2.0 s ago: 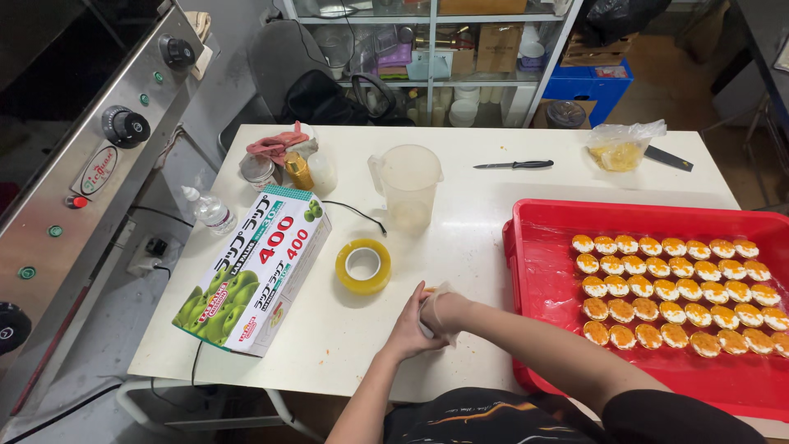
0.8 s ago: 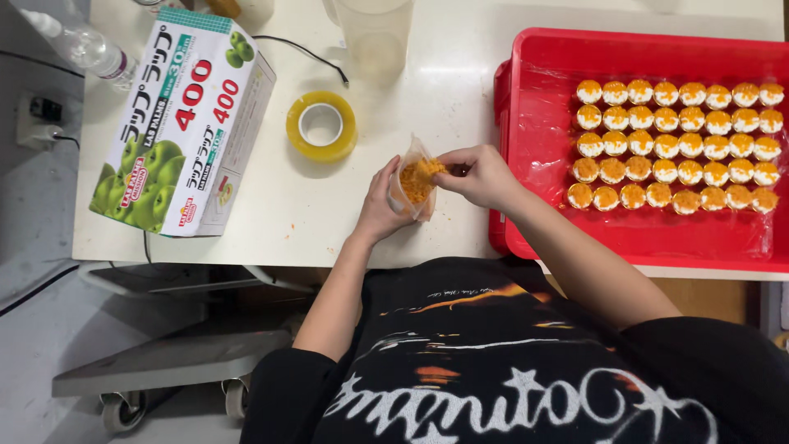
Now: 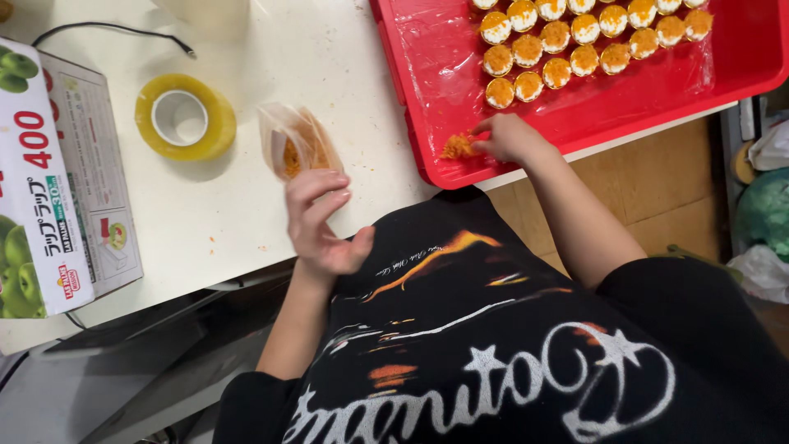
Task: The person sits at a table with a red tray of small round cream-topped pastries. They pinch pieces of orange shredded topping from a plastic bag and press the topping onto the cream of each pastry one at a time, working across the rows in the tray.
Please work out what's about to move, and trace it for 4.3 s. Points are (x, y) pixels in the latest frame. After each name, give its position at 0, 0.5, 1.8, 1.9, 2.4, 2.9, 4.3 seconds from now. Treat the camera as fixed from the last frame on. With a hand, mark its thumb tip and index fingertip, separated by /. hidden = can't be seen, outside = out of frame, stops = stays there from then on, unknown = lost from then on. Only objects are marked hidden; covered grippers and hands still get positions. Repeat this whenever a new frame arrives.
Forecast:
clump of orange shredded topping: (460, 147) (441, 143) stops
pinch of orange shredded topping: hidden hidden hidden hidden hidden (441, 131) (542, 92)
left hand: (373, 225)/(345, 194) (443, 194)/(436, 171) (436, 150)/(438, 140) (437, 151)/(439, 142) (411, 140)/(411, 130) (426, 138)/(429, 124) (542, 105)/(539, 106)
right hand: (475, 147)/(477, 133) (482, 124)/(483, 126) (774, 430)/(739, 388) (780, 419)/(740, 376) (460, 121)/(462, 111) (448, 129)/(450, 125) (557, 95)/(548, 95)

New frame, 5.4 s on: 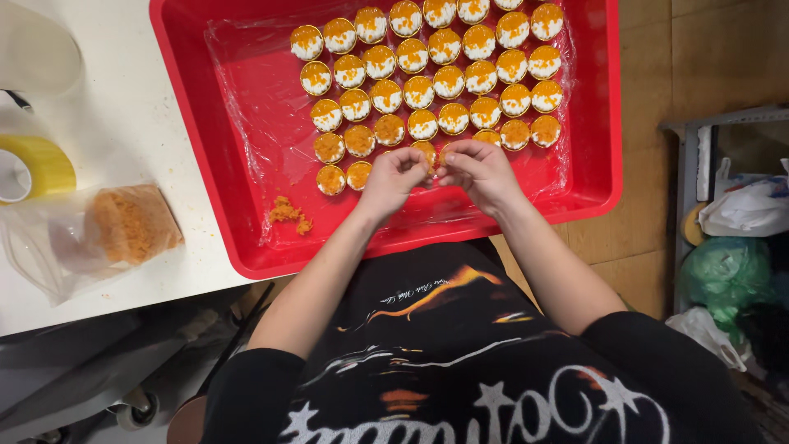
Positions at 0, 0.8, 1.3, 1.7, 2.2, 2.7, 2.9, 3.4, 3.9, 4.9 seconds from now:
pinch of orange shredded topping: (435, 164) (439, 150) (437, 156) (432, 137) (429, 119) stops
left hand: (428, 164)/(429, 166) (438, 149)/(437, 140) (438, 155)/(434, 145) (431, 133)/(425, 124) (420, 117)/(416, 110) (417, 113)/(420, 105) (418, 108)/(419, 98) (408, 114)/(417, 106) (408, 122)/(418, 114) (270, 196)/(267, 176)
right hand: (451, 155)/(447, 153) (450, 144)/(450, 142) (443, 153)/(444, 144) (441, 131)/(439, 124) (438, 116)/(438, 114) (436, 117)/(435, 113) (436, 114)/(435, 106) (438, 114)/(437, 108) (443, 124)/(434, 117) (444, 161)/(437, 152)

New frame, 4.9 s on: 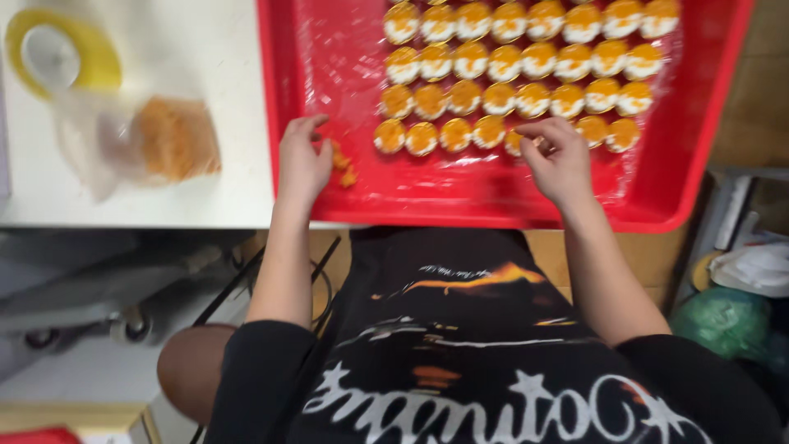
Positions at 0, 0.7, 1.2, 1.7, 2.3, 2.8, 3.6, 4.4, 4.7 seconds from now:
pinch of orange shredded topping: hidden hidden (336, 165) (369, 167) (472, 118) (473, 101) (460, 104) stops
left hand: (327, 140)/(328, 117) (318, 172)/(317, 163) (287, 177)/(290, 169) (344, 173)/(350, 169) (464, 122)/(459, 118) (463, 94)/(457, 95) (451, 112)/(461, 103) (256, 142)/(258, 129) (246, 162)/(250, 150)
right hand: (521, 141)/(516, 130) (329, 184)/(331, 171) (322, 172)/(328, 170) (363, 173)/(362, 174) (479, 121)/(480, 124) (485, 98)/(490, 100) (489, 113)/(481, 101) (316, 185)/(321, 179) (289, 173)/(298, 171)

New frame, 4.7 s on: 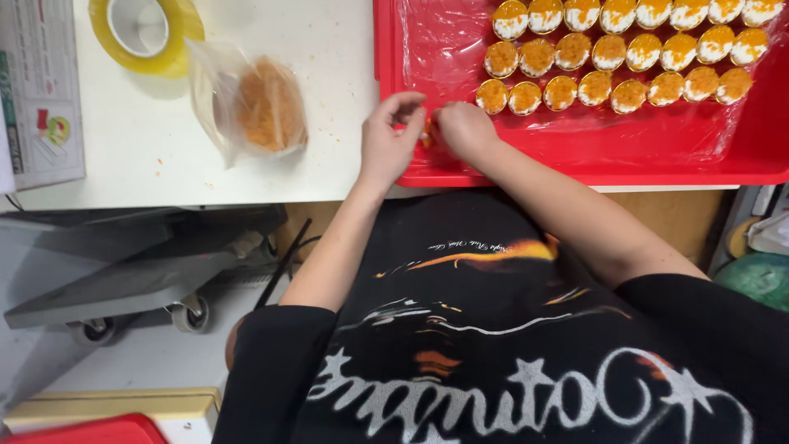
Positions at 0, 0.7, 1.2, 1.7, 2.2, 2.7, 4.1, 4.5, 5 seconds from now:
pinch of orange shredded topping: hidden (439, 127) (476, 134) (538, 134) (584, 113) (565, 108) (587, 92) (574, 98) (574, 96)
left hand: (421, 111)/(423, 98) (438, 129)/(443, 126) (463, 143)/(461, 128) (533, 140)/(531, 138) (580, 116)/(578, 116) (565, 111)/(560, 111) (588, 99)/(582, 103) (577, 101)/(570, 105) (577, 101)/(571, 104)
right hand: (432, 130)/(440, 128) (450, 132)/(448, 136) (486, 137)/(484, 139) (544, 137)/(541, 137) (623, 101)/(621, 104) (633, 52)/(636, 50) (614, 86)/(608, 92) (617, 51)/(620, 50) (625, 44)/(629, 42)

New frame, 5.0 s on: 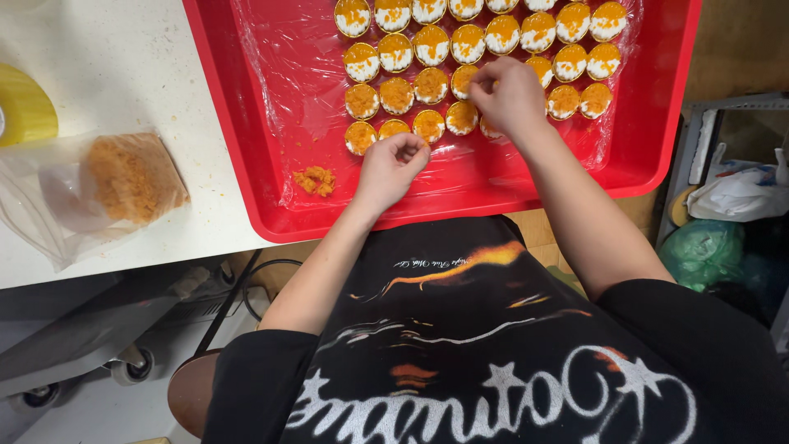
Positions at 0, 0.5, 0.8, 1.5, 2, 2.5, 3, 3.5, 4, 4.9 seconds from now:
left hand: (428, 150)/(426, 151) (433, 148)/(433, 147) (431, 155)/(429, 151) (425, 149)/(424, 146) (424, 149)/(423, 146) (416, 149)/(420, 146) (306, 186)/(304, 181) (283, 210)/(284, 201) (250, 200)/(253, 190) (241, 180)/(240, 162)
right hand: (473, 85)/(477, 82) (443, 145)/(439, 140) (439, 152)/(441, 148) (467, 87)/(472, 86) (468, 79)/(476, 81) (474, 98)/(467, 89) (377, 191)/(374, 184) (310, 183)/(322, 178) (248, 336)/(255, 332) (289, 189)/(295, 179)

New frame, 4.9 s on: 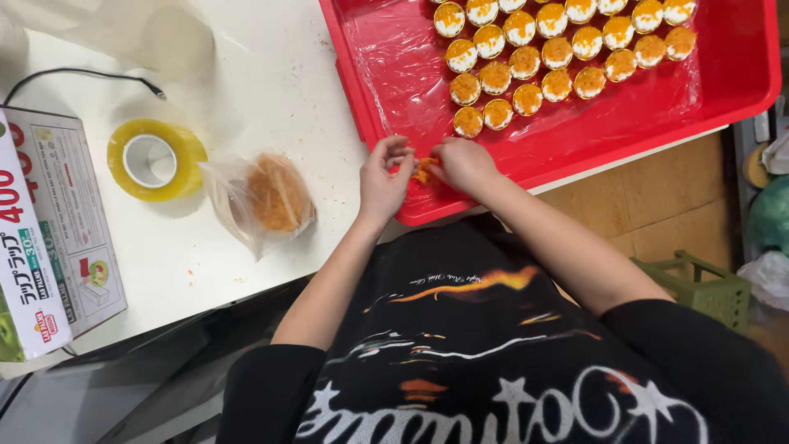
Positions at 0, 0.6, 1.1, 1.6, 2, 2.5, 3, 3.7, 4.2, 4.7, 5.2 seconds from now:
pinch of orange shredded topping: hidden (428, 159) (435, 159) (458, 169) (458, 173) (454, 162) (451, 167) (448, 157) (449, 161) (446, 166) (447, 179)
left hand: (410, 157)/(406, 141) (416, 160)/(414, 148) (429, 162)/(435, 160) (449, 168)/(451, 167) (450, 173)/(454, 175) (446, 174)/(444, 159) (440, 169)/(442, 172) (450, 172)/(451, 165) (441, 165)/(444, 163) (440, 168)/(441, 168) (445, 173)/(446, 175)
right hand: (435, 170)/(438, 162) (435, 164)/(440, 159) (449, 171)/(448, 164) (474, 165)/(469, 167) (469, 169)/(462, 170) (462, 157)/(456, 156) (462, 157)/(456, 157) (459, 155)/(452, 154) (457, 166)/(448, 164) (458, 168)/(446, 163) (456, 170)/(452, 173)

